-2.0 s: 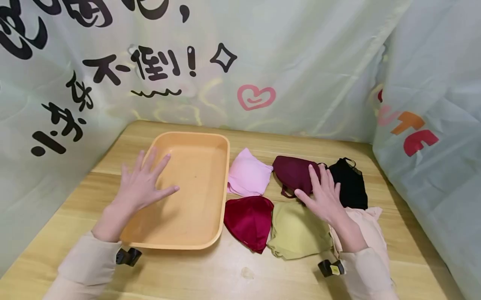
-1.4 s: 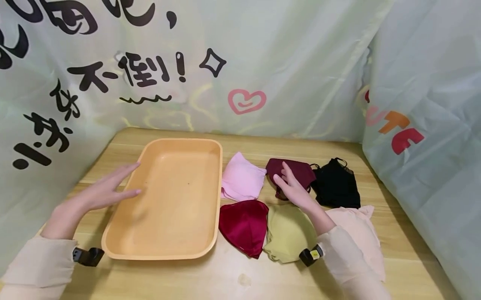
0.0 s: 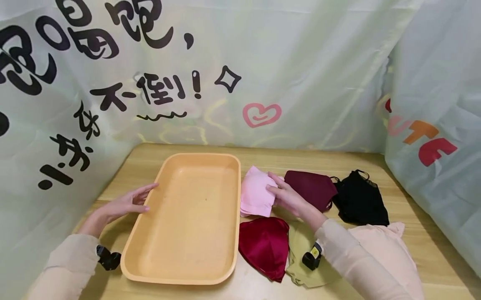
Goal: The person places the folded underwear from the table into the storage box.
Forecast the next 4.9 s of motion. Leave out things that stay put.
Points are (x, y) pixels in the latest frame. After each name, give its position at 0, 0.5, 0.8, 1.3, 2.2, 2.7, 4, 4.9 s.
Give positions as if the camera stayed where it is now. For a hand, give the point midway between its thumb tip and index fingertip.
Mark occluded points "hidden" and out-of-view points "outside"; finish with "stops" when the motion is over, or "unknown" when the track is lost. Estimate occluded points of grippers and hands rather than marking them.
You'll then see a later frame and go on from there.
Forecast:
folded pink underwear: (257, 193) (262, 191) (268, 181) (265, 169) (226, 170) (206, 181) (206, 188) (205, 191)
right hand: (272, 181) (277, 180) (288, 171) (288, 158) (246, 159) (221, 169) (219, 173) (226, 169)

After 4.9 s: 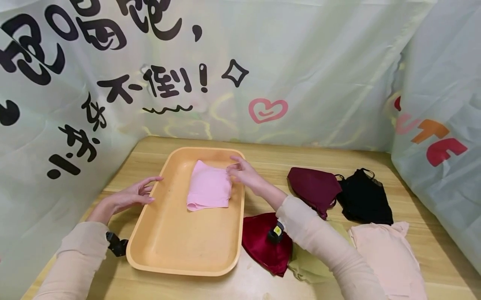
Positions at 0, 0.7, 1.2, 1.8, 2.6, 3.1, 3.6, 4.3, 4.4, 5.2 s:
right hand: (232, 164) (247, 160) (259, 160) (272, 159) (291, 162) (311, 164) (329, 165) (334, 176) (333, 177) (326, 180)

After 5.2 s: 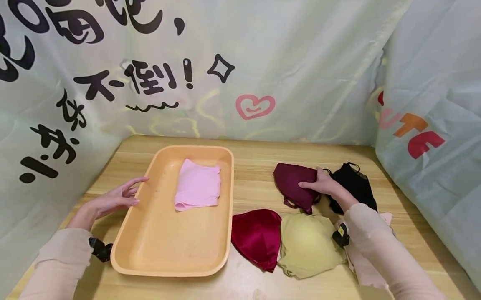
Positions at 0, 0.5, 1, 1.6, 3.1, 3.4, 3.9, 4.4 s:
folded plum bra with straps: (296, 184) (295, 184) (297, 178) (296, 171) (268, 164) (262, 162) (245, 158) (231, 154)
right hand: (314, 176) (311, 173) (307, 165) (309, 158) (288, 154) (282, 152) (267, 148) (251, 145)

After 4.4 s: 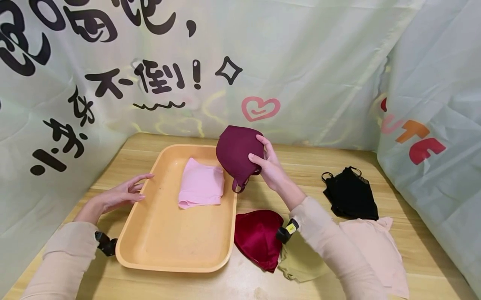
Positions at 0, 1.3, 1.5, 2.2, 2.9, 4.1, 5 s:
folded plum bra with straps: (240, 152) (201, 170) (200, 173) (209, 174) stops
right hand: (257, 145) (213, 159) (211, 164) (222, 165) (233, 167) (271, 163) (300, 159)

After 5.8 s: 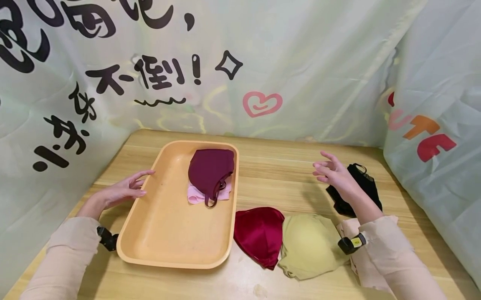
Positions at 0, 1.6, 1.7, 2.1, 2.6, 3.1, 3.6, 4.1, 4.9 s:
folded black bra: (361, 188) (361, 188) (361, 188) (361, 188) (361, 188) (353, 194) (355, 194) (347, 185) (329, 181)
right hand: (325, 156) (365, 165) (367, 166) (371, 173) (372, 183) (371, 189) (370, 181) (358, 168) (340, 164)

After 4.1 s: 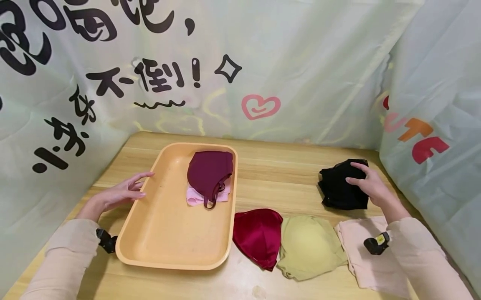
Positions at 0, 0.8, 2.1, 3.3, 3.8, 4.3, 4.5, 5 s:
folded black bra: (343, 185) (325, 179) (287, 173) (279, 164) (270, 162) (252, 160) (246, 159) (229, 155)
right hand: (355, 169) (337, 166) (303, 159) (299, 148) (291, 146) (272, 142) (262, 143) (243, 138)

